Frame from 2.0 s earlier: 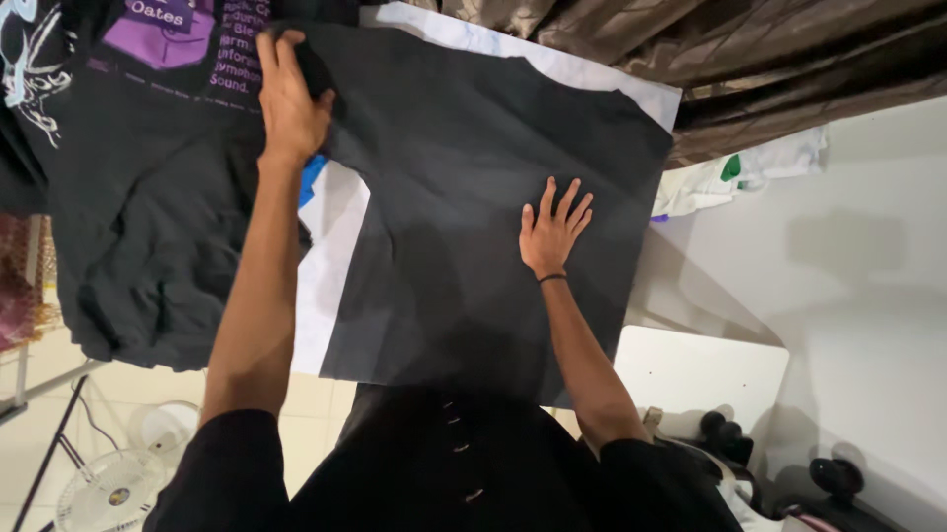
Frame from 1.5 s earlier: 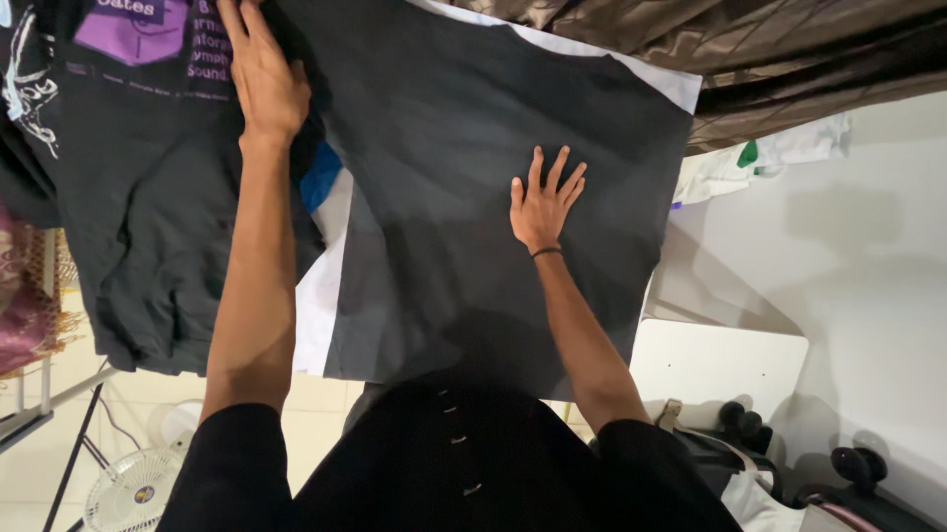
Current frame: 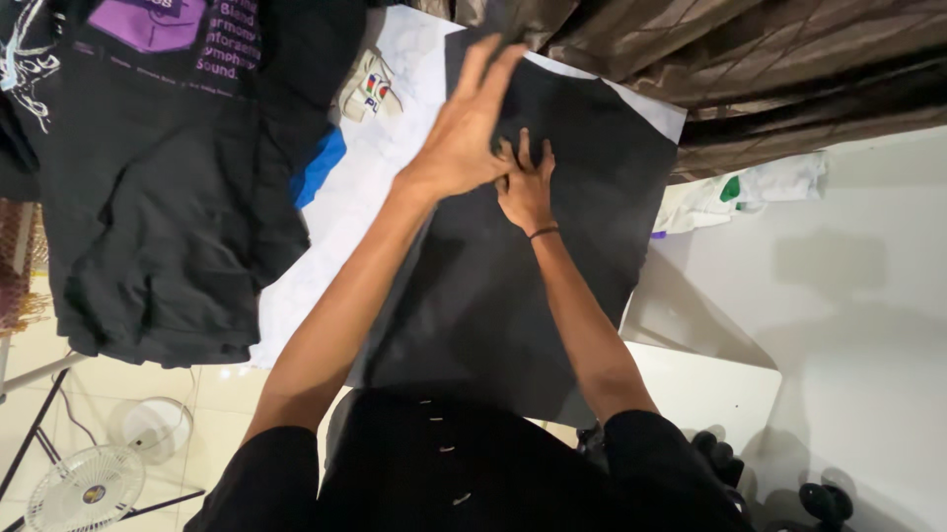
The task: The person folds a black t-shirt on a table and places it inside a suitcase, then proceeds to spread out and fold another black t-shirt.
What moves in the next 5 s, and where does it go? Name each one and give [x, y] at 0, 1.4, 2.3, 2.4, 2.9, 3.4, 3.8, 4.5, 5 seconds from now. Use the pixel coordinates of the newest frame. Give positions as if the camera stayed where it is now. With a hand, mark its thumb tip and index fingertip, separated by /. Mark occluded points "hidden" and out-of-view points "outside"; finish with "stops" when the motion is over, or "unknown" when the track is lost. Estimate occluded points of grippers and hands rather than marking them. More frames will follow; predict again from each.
plain black t-shirt: [511, 259] [539, 269] [552, 257] [545, 251] [548, 246] [549, 259] [554, 254] [528, 275] [554, 261]
left hand: [505, 157]/[527, 49] [395, 453]/[396, 431] [399, 392]/[381, 381] [402, 386]/[387, 374] [395, 379]/[386, 378] [399, 376]/[390, 378] [395, 396]/[385, 400] [397, 416]/[388, 418] [441, 261]/[427, 242]
right hand: [502, 174]/[505, 140] [583, 198]/[633, 163] [525, 310]/[531, 299] [493, 341]/[503, 332] [472, 374]/[478, 372] [434, 394]/[425, 376] [419, 337]/[419, 305] [466, 169]/[476, 135] [453, 245]/[449, 215]

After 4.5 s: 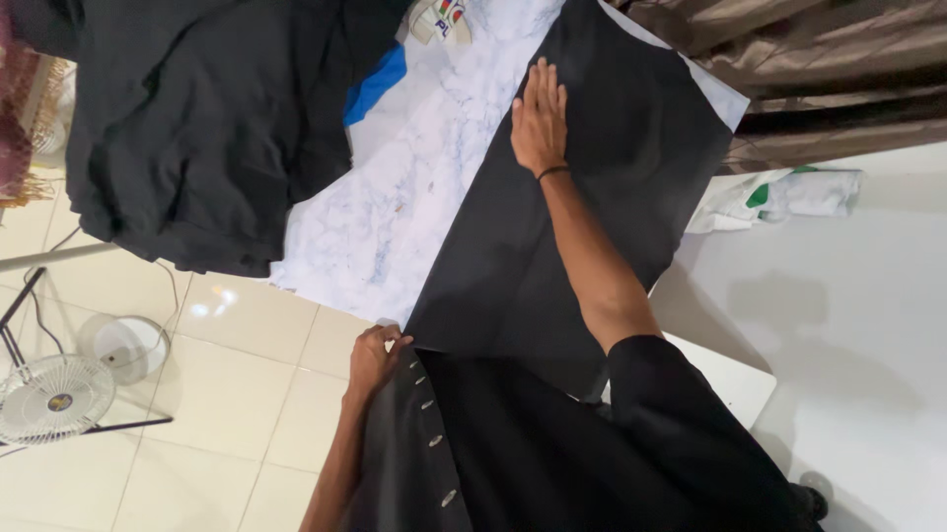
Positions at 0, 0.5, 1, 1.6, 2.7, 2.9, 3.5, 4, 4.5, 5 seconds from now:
plain black t-shirt: [555, 222] [586, 206] [575, 200] [568, 186] [531, 178] [532, 177] [530, 177] [530, 177] [524, 181] [531, 196]
left hand: [408, 336]/[398, 338] [480, 183]/[471, 159] [486, 177]/[485, 173] [488, 173]/[484, 170] [441, 160]/[438, 159] [442, 156]/[439, 156] [443, 155]/[439, 153] [440, 176]/[434, 174] [410, 257]/[402, 258] [403, 287]/[392, 282]
right hand: [517, 101]/[533, 68] [494, 170]/[496, 138] [556, 53]/[571, 16] [538, 26]/outside [505, 22]/outside [541, 39]/[564, 8] [517, 7]/outside [447, 105]/[453, 66] [461, 46]/[474, 7] [416, 227]/[413, 189]

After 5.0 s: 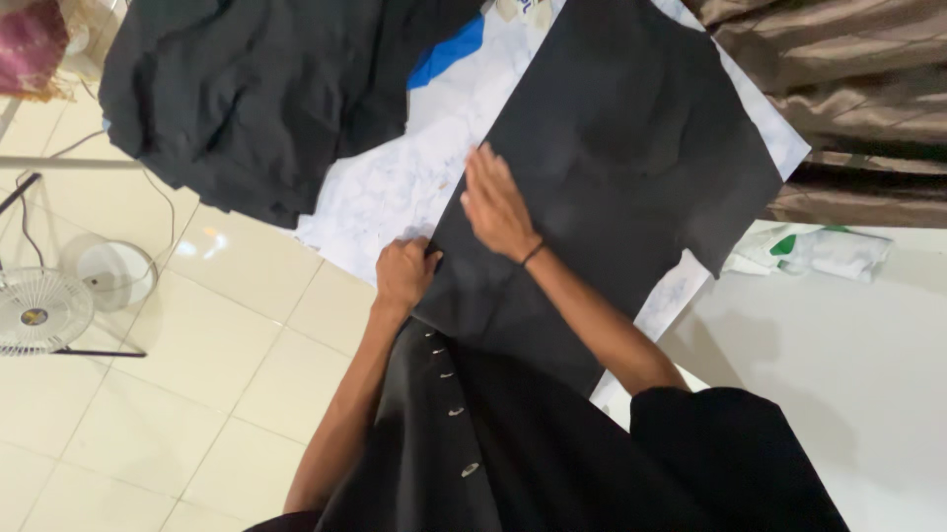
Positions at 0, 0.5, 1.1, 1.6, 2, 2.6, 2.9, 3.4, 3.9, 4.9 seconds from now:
plain black t-shirt: [589, 192] [578, 213] [552, 219] [556, 216] [558, 224] [578, 225] [594, 252] [584, 245] [577, 238] [581, 192]
left hand: [436, 254]/[426, 246] [395, 291]/[390, 290] [379, 301]/[367, 299] [385, 310]/[383, 297] [382, 334]/[371, 327] [376, 328]/[375, 318] [403, 327]/[405, 315] [466, 314]/[477, 300] [483, 274]/[486, 266] [594, 75]/[610, 25]
right hand: [465, 196]/[472, 156] [472, 188]/[488, 152] [463, 233]/[475, 202] [386, 334]/[380, 305] [509, 262]/[516, 239] [520, 339]/[529, 320] [498, 314]/[497, 302] [615, 246]/[628, 241] [623, 238]/[621, 238] [695, 166]/[690, 167]

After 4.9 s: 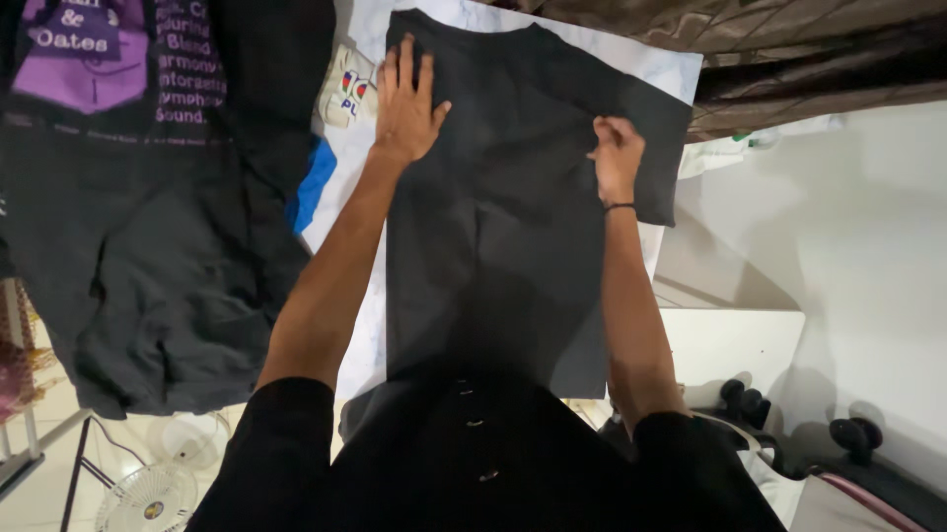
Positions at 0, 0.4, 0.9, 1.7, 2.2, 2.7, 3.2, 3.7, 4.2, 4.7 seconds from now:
plain black t-shirt: [500, 214] [505, 217] [510, 219] [510, 226] [521, 223] [512, 218] [508, 217] [505, 206] stops
left hand: [446, 106]/[429, 56] [457, 94]/[428, 42] [500, 237]/[503, 216] [493, 252]/[501, 240] [482, 214]/[469, 170] [485, 209]/[469, 164] [480, 124]/[485, 80] [478, 106]/[481, 61] stops
right hand: [597, 123]/[594, 124] [580, 151]/[594, 140] [556, 187]/[572, 159] [549, 238]/[559, 222] [479, 165]/[489, 128] [547, 161]/[580, 137] [490, 121]/[503, 87] [529, 145]/[554, 118] [512, 125]/[536, 94] [494, 129]/[513, 96]

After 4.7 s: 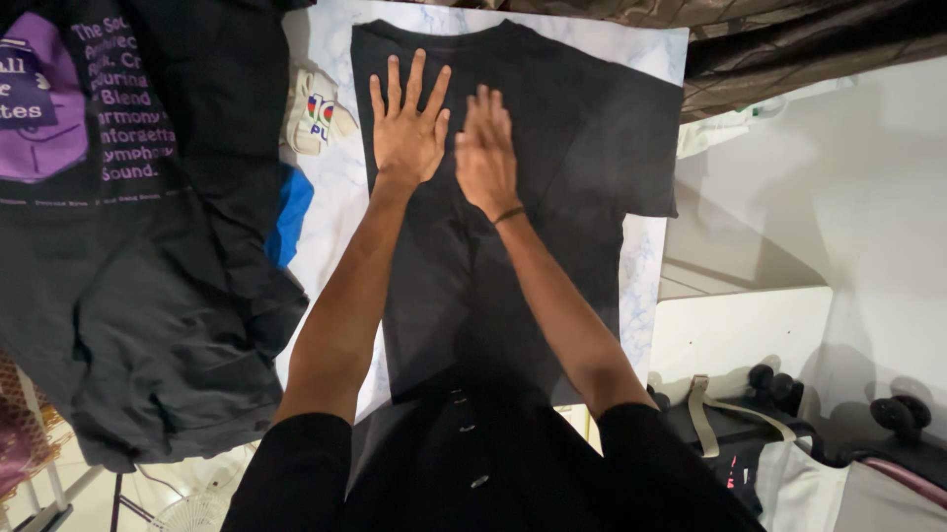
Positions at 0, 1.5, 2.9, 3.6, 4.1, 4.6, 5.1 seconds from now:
plain black t-shirt: [497, 214] [495, 213] [505, 223] [508, 219] [509, 225] [514, 241] [515, 254]
left hand: [445, 110]/[446, 65] [442, 170]/[428, 128] [457, 184]/[449, 148] [478, 196]/[472, 175] [552, 248]/[560, 236] [538, 239]/[546, 231] [439, 220]/[434, 220]
right hand: [469, 135]/[484, 97] [475, 176]/[472, 144] [476, 134]/[492, 97] [580, 158]/[599, 139] [607, 200]/[604, 193] [586, 146]/[586, 133] [446, 85]/[446, 74]

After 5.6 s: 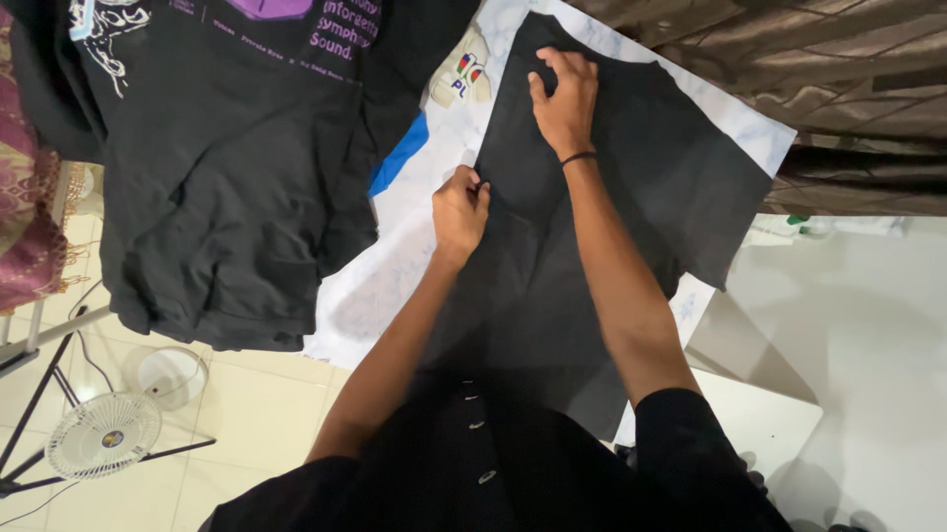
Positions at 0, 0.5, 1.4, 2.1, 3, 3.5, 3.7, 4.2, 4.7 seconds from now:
plain black t-shirt: [559, 239] [567, 242] [567, 242] [571, 234] [578, 246] [569, 256] [572, 250] [574, 260] [573, 295]
left hand: [484, 183]/[473, 182] [505, 195]/[506, 173] [513, 209]/[504, 165] [514, 207]/[506, 167] [512, 198]/[510, 158] [464, 286]/[458, 253] [453, 310]/[446, 280] [440, 332]/[438, 308] [415, 381]/[418, 374]
right hand: [534, 75]/[539, 56] [521, 178]/[525, 145] [535, 162]/[568, 130] [549, 156]/[578, 127] [513, 248]/[537, 219] [510, 255]/[532, 229] [511, 256]/[538, 231] [492, 344]/[518, 321] [479, 401]/[496, 376]

